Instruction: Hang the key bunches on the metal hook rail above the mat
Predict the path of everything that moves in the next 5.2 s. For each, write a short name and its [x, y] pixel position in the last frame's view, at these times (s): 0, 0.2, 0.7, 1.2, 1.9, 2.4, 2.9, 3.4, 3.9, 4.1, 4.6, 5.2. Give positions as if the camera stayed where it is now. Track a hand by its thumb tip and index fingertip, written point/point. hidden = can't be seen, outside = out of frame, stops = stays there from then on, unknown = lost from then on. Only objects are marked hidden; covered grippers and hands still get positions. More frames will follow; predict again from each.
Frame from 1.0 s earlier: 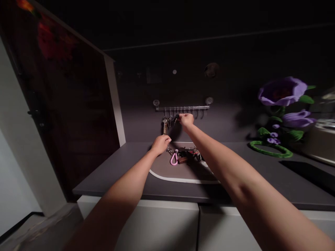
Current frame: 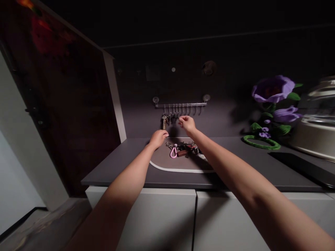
small silver key bunch: [170, 146] [170, 146] [170, 146] [168, 146] [169, 141] [171, 138] [173, 137] [180, 128] [181, 117] stops
left hand: [167, 135]/[169, 136] [168, 138]/[169, 138] [164, 144]/[168, 143] [164, 142]/[165, 145] [168, 135]/[169, 137] [171, 133]/[171, 134] [173, 132]/[172, 132] [173, 136]/[174, 139] stops
right hand: [179, 118]/[179, 119] [176, 128]/[176, 128] [175, 142]/[174, 142] [174, 143]/[173, 144] [173, 140]/[172, 140] [172, 136]/[173, 137] [175, 134]/[175, 135] [180, 125]/[181, 126] [182, 111]/[182, 114] [182, 111]/[180, 113] [181, 113]/[180, 114] [182, 116]/[180, 117]

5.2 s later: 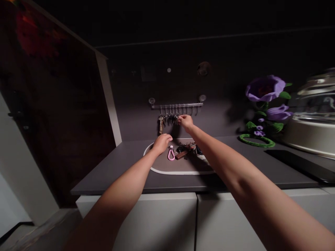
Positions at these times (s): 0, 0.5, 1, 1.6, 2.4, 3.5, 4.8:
key bunch with pink loop: [171, 153] [171, 153] [171, 153] [170, 153] [170, 148] [170, 139] [182, 136]
left hand: [171, 139]/[173, 141] [170, 144]/[172, 145] [167, 148]/[170, 147] [168, 148]/[170, 148] [170, 137]/[171, 139] [169, 130]/[169, 131] [174, 135]/[174, 137]
right hand: [178, 117]/[177, 118] [176, 131]/[176, 133] [175, 141]/[175, 142] [175, 143]/[174, 143] [174, 138]/[173, 139] [174, 135]/[171, 132] [181, 125]/[182, 128]

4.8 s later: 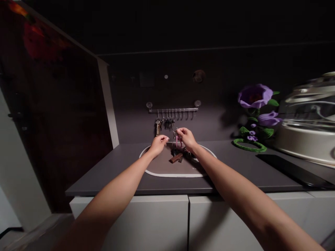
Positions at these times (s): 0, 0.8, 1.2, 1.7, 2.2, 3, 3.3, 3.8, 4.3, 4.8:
key bunch with pink loop: [176, 139] [178, 125] stops
left hand: [169, 138]/[169, 140] [170, 141]/[172, 144] [170, 141]/[171, 144] [170, 142]/[172, 145] [171, 145]/[173, 146] [176, 151]/[176, 151] [171, 147]/[172, 146] [168, 140]/[168, 140] [169, 138]/[168, 138] [168, 138]/[169, 136]
right hand: [176, 129]/[177, 132] [178, 116]/[178, 117] [178, 118]/[178, 120] [178, 120]/[178, 121] [181, 127]/[181, 125] [178, 144]/[176, 144] [177, 143]/[176, 144] [174, 142]/[172, 141] stops

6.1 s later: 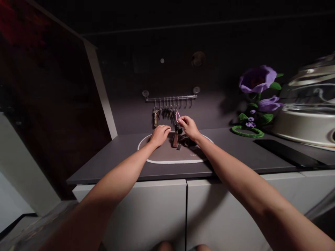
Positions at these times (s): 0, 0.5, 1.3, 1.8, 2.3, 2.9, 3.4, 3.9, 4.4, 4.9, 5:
key bunch with brown leather strap: [176, 135] [181, 127] [183, 116] [180, 114] [179, 114] [178, 114] [178, 114] [180, 116] stops
key bunch with metal clasp and tag: [180, 146] [180, 146] [180, 146] [180, 146] [180, 146] [180, 146] [180, 146] [180, 146] [180, 144] [175, 142] [174, 140]
left hand: [170, 129]/[172, 130] [169, 129]/[172, 132] [171, 131]/[172, 134] [170, 131]/[172, 134] [170, 131]/[172, 134] [170, 131]/[172, 134] [171, 133]/[172, 134] [179, 140]/[176, 142] [184, 144]/[180, 146] [178, 140]/[176, 141] [177, 138]/[175, 139]
right hand: [179, 120]/[179, 121] [183, 113]/[183, 115] [184, 101]/[186, 104] [182, 101]/[181, 103] [182, 102]/[181, 103] [182, 103]/[181, 105] [182, 106]/[181, 106] [184, 114]/[184, 111] [189, 128]/[187, 125] [186, 132]/[182, 131] [186, 133]/[181, 132]

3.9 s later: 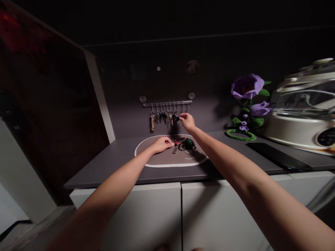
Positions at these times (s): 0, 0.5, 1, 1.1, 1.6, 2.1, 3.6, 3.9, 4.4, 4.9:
key bunch with metal clasp and tag: [176, 148] [175, 148] [171, 145] [170, 144] [171, 140] [171, 137] [173, 136] [176, 135] [182, 132] [181, 126]
left hand: [175, 144]/[172, 146] [180, 147]/[175, 150] [174, 143]/[172, 145] [173, 142]/[171, 142] [170, 133]/[168, 134] [165, 128]/[165, 129] [167, 126]/[166, 126] [165, 126]/[163, 126] [175, 133]/[172, 134] [175, 135]/[175, 135]
right hand: [180, 118]/[179, 116] [184, 131]/[182, 129] [181, 136]/[177, 135] [181, 136]/[177, 135] [180, 136]/[176, 135] [177, 137]/[175, 137] [176, 134]/[175, 136] [177, 130]/[177, 132] [184, 123]/[183, 125] [182, 116]/[182, 119]

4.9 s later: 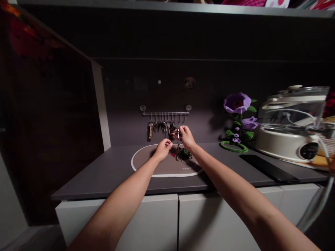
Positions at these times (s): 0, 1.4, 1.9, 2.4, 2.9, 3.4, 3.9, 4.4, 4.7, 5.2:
key bunch with metal clasp and tag: [178, 136] [177, 128] stops
right hand: [180, 126]/[180, 129] [179, 121]/[178, 122] [179, 127]/[178, 126] [180, 134]/[179, 134] [186, 148]/[185, 148] [184, 148]/[184, 150] [183, 144]/[182, 145] [184, 140]/[182, 141] stops

